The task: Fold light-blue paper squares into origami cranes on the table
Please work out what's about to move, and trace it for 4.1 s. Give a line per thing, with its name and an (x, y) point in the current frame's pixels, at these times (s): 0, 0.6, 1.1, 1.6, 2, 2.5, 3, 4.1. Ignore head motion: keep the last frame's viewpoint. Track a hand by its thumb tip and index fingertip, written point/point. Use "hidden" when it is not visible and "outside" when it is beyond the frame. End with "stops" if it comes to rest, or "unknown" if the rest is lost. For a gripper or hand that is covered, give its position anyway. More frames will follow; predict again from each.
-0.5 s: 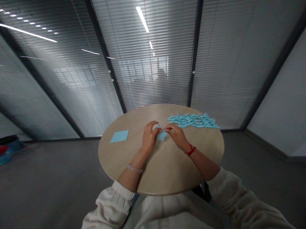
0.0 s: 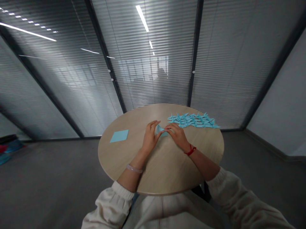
left hand: (162, 131)/(160, 123) (158, 126)/(158, 125) (158, 127)/(156, 123) (160, 129)/(160, 122) (161, 131)/(164, 126) (162, 131)/(164, 128) (162, 131)/(165, 129) (161, 130)/(160, 124)

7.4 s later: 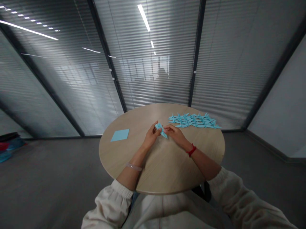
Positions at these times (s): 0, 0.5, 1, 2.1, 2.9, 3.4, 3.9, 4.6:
light-blue origami paper: (162, 130) (163, 129) (165, 130) (164, 132) (162, 128) (164, 124) stops
left hand: (162, 129)/(158, 121) (163, 130)/(160, 123) (159, 125)/(165, 129) (162, 129)/(162, 126) (166, 133)/(163, 125) (162, 128)/(158, 120) (163, 129)/(162, 124) (163, 128)/(161, 121)
right hand: (164, 131)/(164, 130) (168, 129)/(167, 130) (169, 128)/(168, 128) (168, 127)/(166, 123) (168, 127)/(166, 126) stops

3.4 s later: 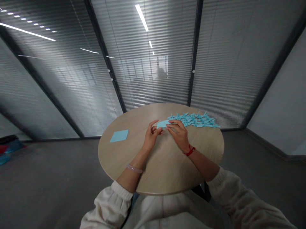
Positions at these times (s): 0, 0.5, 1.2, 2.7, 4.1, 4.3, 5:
left hand: (161, 128)/(158, 121) (162, 130)/(161, 124) (162, 129)/(161, 121) (159, 128)/(157, 121) (156, 128)/(158, 125) (154, 127)/(156, 124) (159, 128)/(158, 121)

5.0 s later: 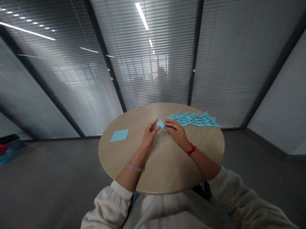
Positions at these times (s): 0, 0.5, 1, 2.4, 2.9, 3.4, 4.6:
light-blue origami paper: (160, 125) (161, 126) (163, 126) (162, 126) (161, 127) (166, 133) (164, 127)
left hand: (159, 127)/(158, 121) (160, 129)/(158, 120) (160, 128)/(159, 121) (157, 125)/(152, 119) (159, 127)/(152, 119) (161, 129)/(158, 121) (163, 131)/(162, 122)
right hand: (165, 130)/(164, 124) (170, 125)/(167, 120) (168, 127)/(167, 120) (168, 127)/(166, 124) (167, 128)/(165, 125) (170, 125)/(166, 123) (167, 127)/(166, 124)

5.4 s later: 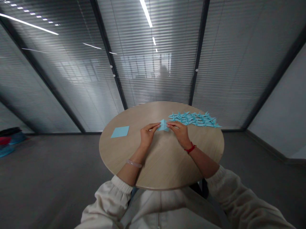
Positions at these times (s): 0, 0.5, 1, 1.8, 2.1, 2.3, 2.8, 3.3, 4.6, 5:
light-blue origami paper: (164, 126) (163, 126) (162, 126) (164, 126) (164, 126) (163, 126) (164, 124) (163, 123) (163, 132) (164, 135)
left hand: (160, 126)/(160, 124) (161, 127)/(161, 124) (158, 125)/(159, 124) (162, 129)/(164, 125) (163, 128)/(158, 121) (163, 128)/(158, 122) (162, 127)/(155, 120) (162, 127)/(160, 125) (162, 126)/(161, 132) (163, 126)/(161, 134)
right hand: (168, 126)/(166, 124) (167, 126)/(166, 124) (167, 126)/(165, 125) (167, 125)/(167, 123) (166, 125)/(167, 125) (166, 126)/(166, 125) (171, 123)/(172, 121) (169, 124)/(171, 122) (164, 127)/(166, 132) (164, 127)/(166, 133)

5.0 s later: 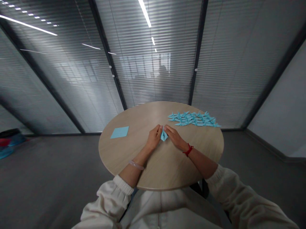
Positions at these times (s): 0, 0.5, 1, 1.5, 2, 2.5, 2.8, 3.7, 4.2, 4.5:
light-blue origami paper: (164, 135) (165, 134) (165, 131) (163, 130) (167, 129) (165, 127) (167, 128) stops
left hand: (163, 127)/(161, 134) (164, 128)/(164, 129) (162, 128)/(162, 128) (160, 126)/(160, 128) (166, 130)/(165, 128) (162, 127)/(162, 127) (166, 131)/(165, 130) (164, 133)/(165, 133) (168, 132)/(167, 134) (167, 133)/(168, 135)
right hand: (164, 128)/(166, 134) (165, 129)/(165, 134) (168, 125)/(166, 128) (164, 129)/(164, 130) (169, 125)/(169, 129) (166, 127)/(166, 125) stops

